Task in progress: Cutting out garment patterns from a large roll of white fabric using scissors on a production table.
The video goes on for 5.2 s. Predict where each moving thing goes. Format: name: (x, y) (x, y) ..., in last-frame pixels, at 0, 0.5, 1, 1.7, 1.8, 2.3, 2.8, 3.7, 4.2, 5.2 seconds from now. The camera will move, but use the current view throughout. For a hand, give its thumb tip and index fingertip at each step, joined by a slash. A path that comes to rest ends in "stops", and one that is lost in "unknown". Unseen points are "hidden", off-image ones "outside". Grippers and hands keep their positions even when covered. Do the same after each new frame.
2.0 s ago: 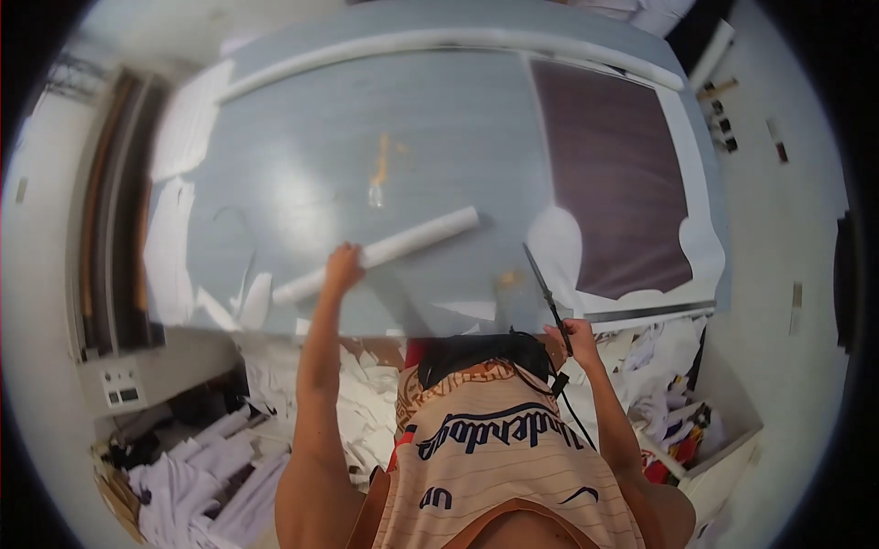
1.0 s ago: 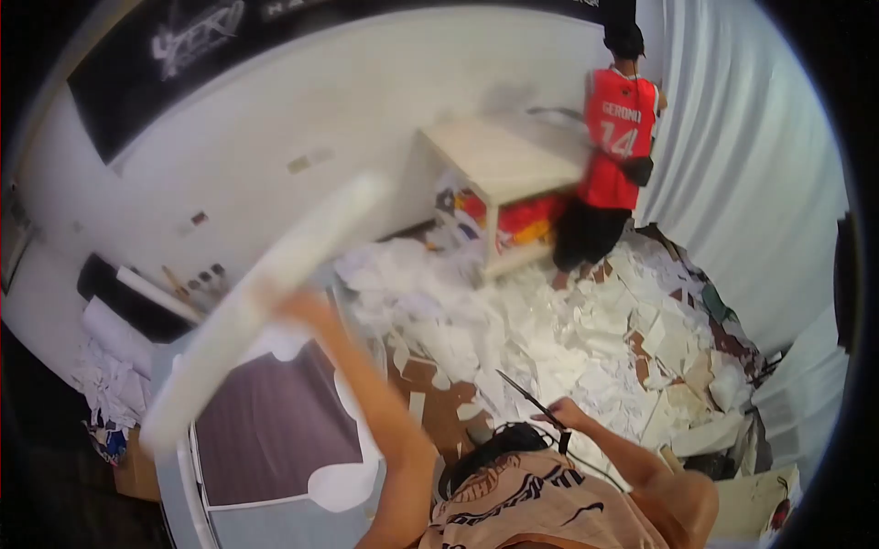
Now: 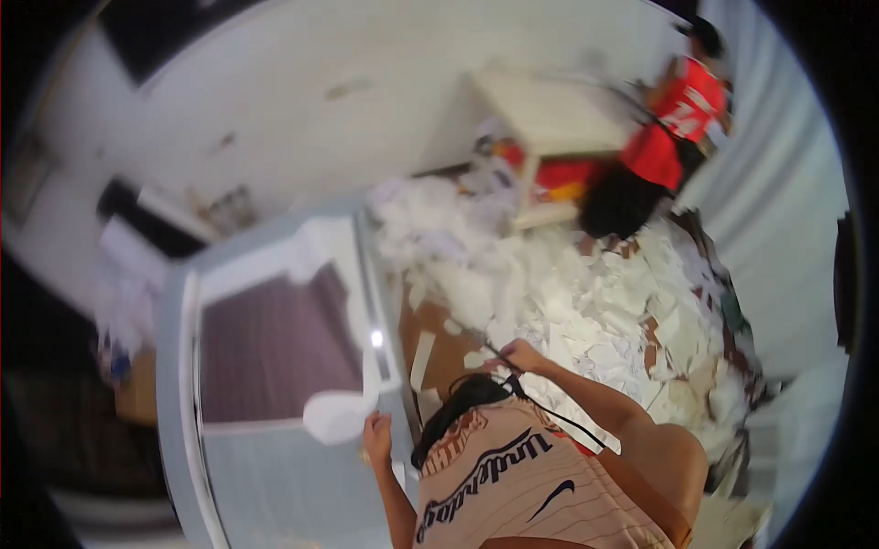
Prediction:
black scissors: (492, 349) (426, 341) (410, 363) (388, 387) (381, 388) (352, 381) (331, 375) (307, 378) (318, 398) (289, 405)
left hand: (390, 416)/(378, 411) (375, 415)/(381, 413) (366, 391)/(372, 398) (367, 393)/(372, 397) (366, 396)/(371, 399) (363, 399)/(369, 400) (358, 400)/(363, 400) (364, 418)/(370, 422) (285, 408)/(288, 412) (291, 412)/(295, 414)
right hand: (490, 359)/(509, 365) (442, 352)/(460, 349) (428, 365)/(440, 352) (397, 396)/(413, 391) (389, 396)/(404, 389) (362, 387)/(373, 378) (342, 374)/(351, 366) (319, 373)/(317, 358) (319, 405)/(332, 399) (293, 412)/(303, 407)

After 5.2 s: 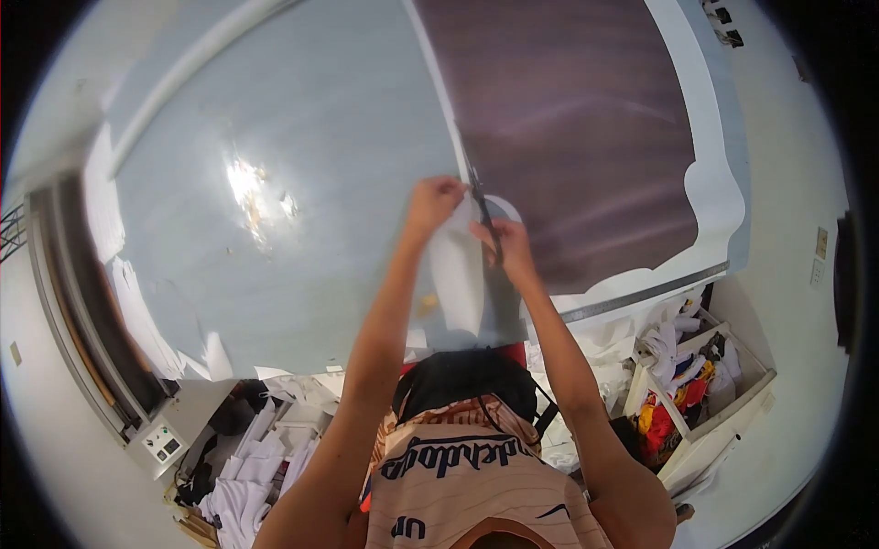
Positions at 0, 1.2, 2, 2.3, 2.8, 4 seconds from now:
black scissors: (483, 209) (420, 42) (498, 95) (641, 265) (706, 366) (719, 385)
long metal ruler: (648, 294) (648, 294) (648, 294) (648, 294) (648, 294) (644, 273)
rounded white offcut with thin tail: (457, 268) (468, 260) (410, 231) (403, 259) (398, 311) (384, 324)
left hand: (463, 187)/(460, 191) (453, 179)/(451, 187) (336, 199)/(335, 197) (329, 243)/(327, 244) (438, 362)/(428, 353) (623, 345)/(614, 328)
right hand: (471, 225)/(483, 242) (402, 45)/(428, 64) (495, 113)/(521, 141) (638, 292)/(636, 318) (699, 380)/(689, 394) (707, 401)/(699, 411)

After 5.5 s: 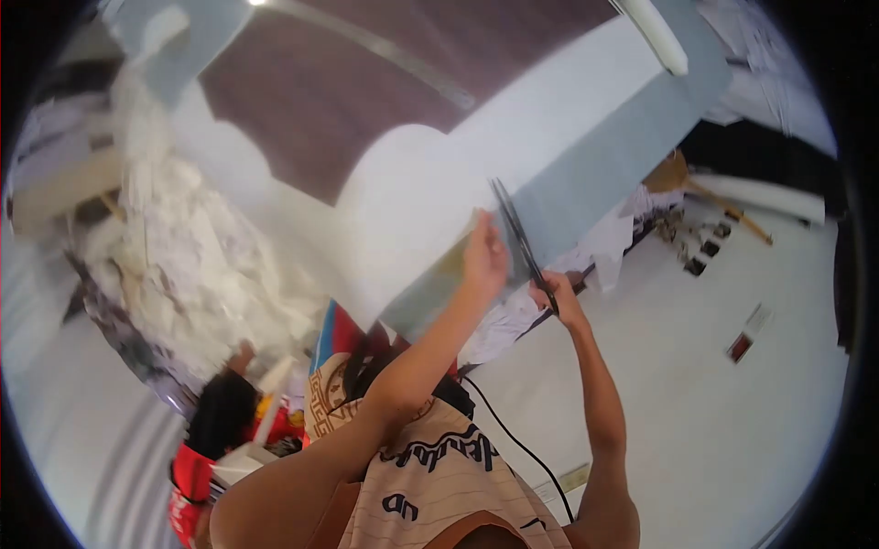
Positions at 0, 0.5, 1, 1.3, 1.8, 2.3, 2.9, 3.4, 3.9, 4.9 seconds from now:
black scissors: (525, 247) (529, 258) (507, 232) (482, 198) (480, 152) (463, 116) (426, 90) (375, 111) (394, 196) (353, 234)
wide white offcut strip: (357, 233) (357, 233) (359, 239) (356, 236) (356, 232) (365, 230) (364, 227) (358, 235) (332, 259) (322, 232)
left hand: (477, 214)/(491, 217) (479, 228)/(488, 227) (473, 203)/(477, 218) (471, 204)/(475, 215) (472, 207)/(477, 216) (468, 207)/(477, 220) (469, 207)/(475, 216) (466, 206)/(473, 215) (434, 253)/(431, 267) (295, 235)/(291, 232)
right hand: (525, 294)/(537, 296) (539, 300)/(546, 298) (515, 272)/(531, 275) (491, 231)/(502, 237) (507, 188)/(525, 188) (499, 134)/(517, 117) (457, 92)/(461, 66) (404, 109)/(401, 78) (421, 215)/(440, 189) (362, 260)/(385, 264)

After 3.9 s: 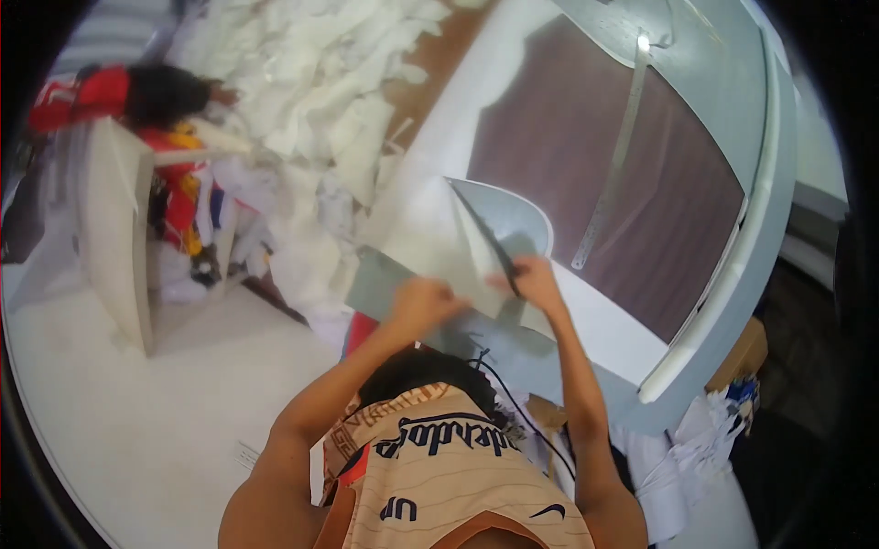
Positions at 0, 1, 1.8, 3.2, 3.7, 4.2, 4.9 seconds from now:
black scissors: (494, 247) (450, 221) (454, 179) (465, 76) (476, 58) (507, 22) (477, 200)
wide white offcut strip: (426, 213) (424, 177) (427, 153) (460, 67) (464, 59) (486, 29) hidden
left hand: (466, 303)/(447, 300) (418, 152)/(418, 146) (413, 143)/(417, 136) (502, 17)/(492, 24) (493, 19)/(487, 26) (489, 10)/(485, 18) (549, 93)/(554, 95)
right hand: (489, 278)/(513, 283) (430, 238)/(433, 260) (433, 191)/(438, 217) (443, 69)/(441, 85) (447, 54)/(443, 72) (488, 11)/(481, 32) (455, 175)/(428, 167)

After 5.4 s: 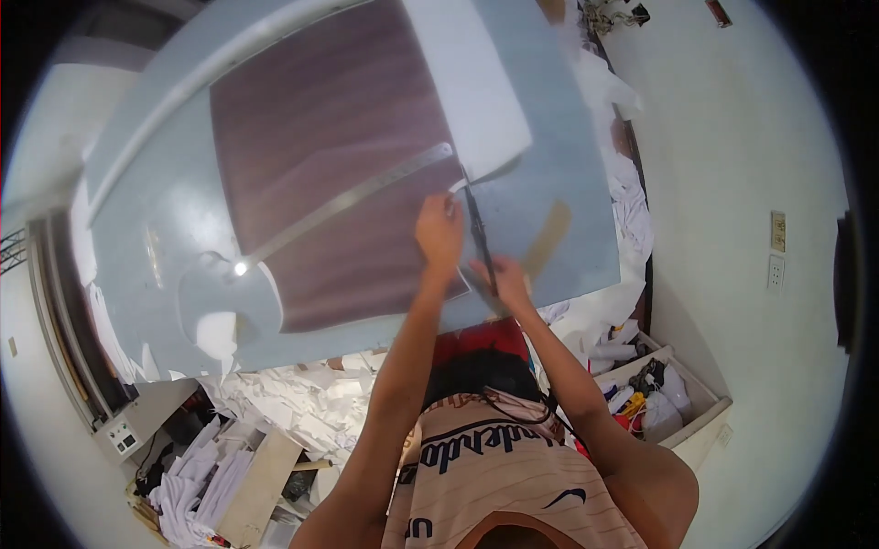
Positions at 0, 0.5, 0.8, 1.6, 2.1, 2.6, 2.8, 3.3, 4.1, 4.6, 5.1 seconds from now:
black scissors: (479, 236) (475, 233) (473, 222) (461, 136) (444, 87) (420, 44) (417, 41) (415, 30) (454, 31) (473, 7) outside
long white roll of printed sheet: (192, 75) (192, 75) (192, 75) (192, 75) (192, 75) (192, 75) (192, 75) (192, 75) (192, 75) (192, 75) (260, 13)
maroon printed garment panel: (336, 172) (335, 174) (336, 176) (336, 163) (329, 154) (327, 154) (328, 150) stops
left hand: (456, 203)/(449, 196) (460, 188)/(459, 179) (460, 193)/(458, 186) (459, 184)/(458, 176) (459, 178)/(456, 176) (449, 181)/(448, 175) (455, 179)/(452, 171) (464, 186)/(458, 169) (527, 240)/(521, 233) (560, 125)/(534, 113) (506, 72)/(472, 71)
right hand: (471, 261)/(486, 278) (466, 258)/(480, 279) (465, 246)/(479, 267) (452, 156)/(469, 177) (433, 101)/(454, 122) (408, 53)/(430, 72) (404, 51)/(426, 71) (402, 31)/(420, 56) (438, 33)/(459, 60) (486, 32)/(508, 33) outside

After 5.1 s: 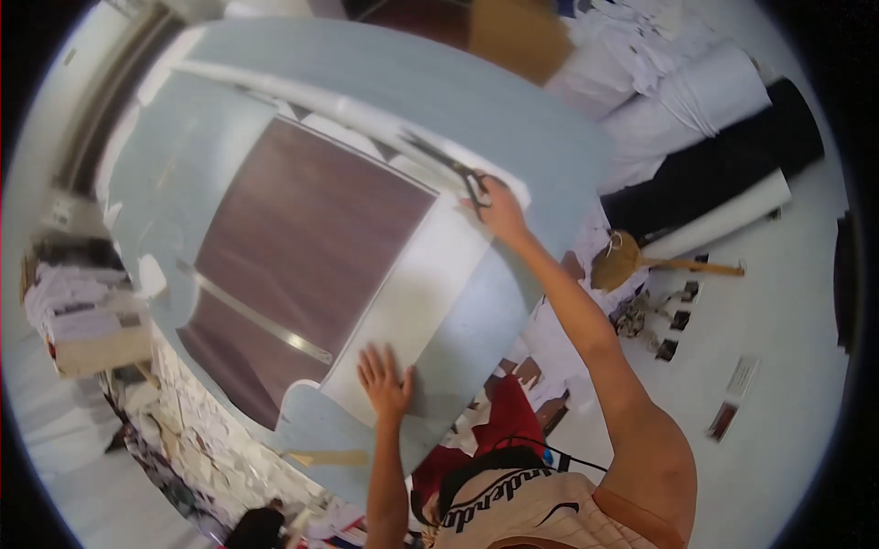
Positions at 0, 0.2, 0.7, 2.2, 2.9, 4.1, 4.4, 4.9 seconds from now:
black scissors: (453, 166) (512, 115) (507, 234) (460, 227) (476, 205) (445, 182) (425, 172) (390, 151)
long white roll of printed sheet: (350, 110) (372, 87) (407, 111) stops
maroon printed garment panel: (305, 261) (305, 261) (305, 261) (331, 260) (327, 261) (326, 257) (326, 258) (318, 250)
left hand: (410, 367)/(386, 346) (415, 364)/(389, 343) (438, 286)/(425, 279) (414, 218)/(421, 223) (437, 189)/(444, 196) stops
right hand: (462, 202)/(478, 176) (513, 148)/(534, 146) (526, 258)/(539, 267) (459, 248)/(467, 259) (489, 223)/(501, 230) (454, 199)/(472, 203) (433, 185)/(449, 193) (396, 165)/(420, 169)

